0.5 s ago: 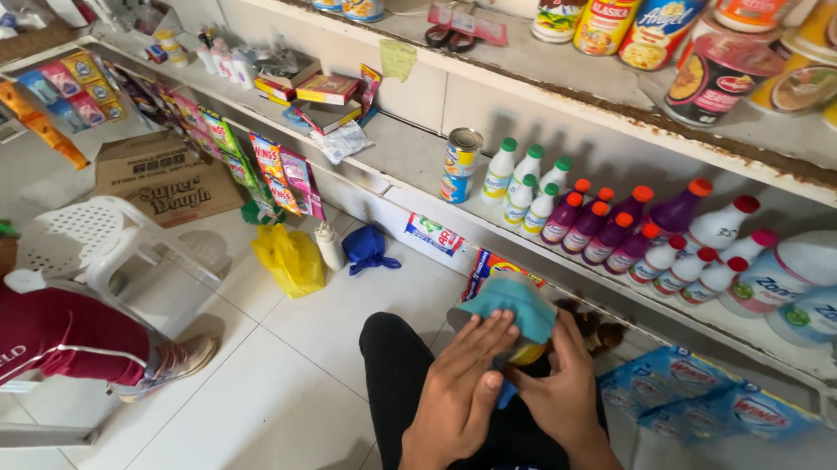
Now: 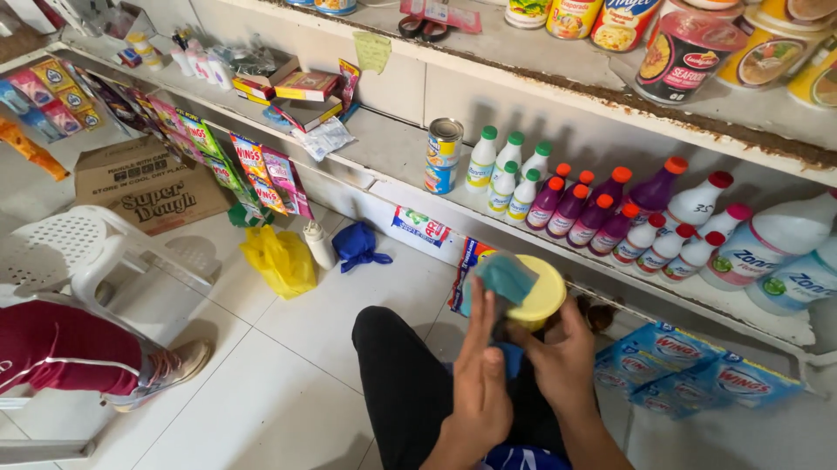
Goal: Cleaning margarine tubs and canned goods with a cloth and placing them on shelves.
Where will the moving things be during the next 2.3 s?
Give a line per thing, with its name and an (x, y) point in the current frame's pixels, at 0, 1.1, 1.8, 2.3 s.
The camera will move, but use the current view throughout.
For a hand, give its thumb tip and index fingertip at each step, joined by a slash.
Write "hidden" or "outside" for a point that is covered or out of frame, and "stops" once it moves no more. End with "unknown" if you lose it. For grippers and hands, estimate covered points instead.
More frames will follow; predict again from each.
blue and teal cleaning cloth: (497, 300) (492, 303) (489, 322) (501, 338)
left hand: (496, 348)/(493, 291) (481, 343)/(496, 311) (495, 354)/(514, 316) (484, 344)/(512, 324)
right hand: (510, 330)/(533, 283) (526, 333)/(537, 289) (534, 327)/(539, 288) (526, 332)/(543, 287)

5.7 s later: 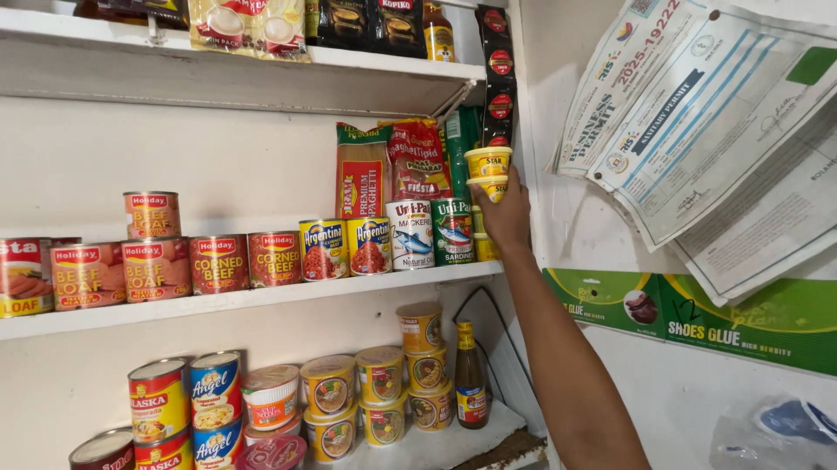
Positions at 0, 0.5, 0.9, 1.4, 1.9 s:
right hand: (473, 185)/(510, 166) (382, 294)/(415, 251) outside outside outside

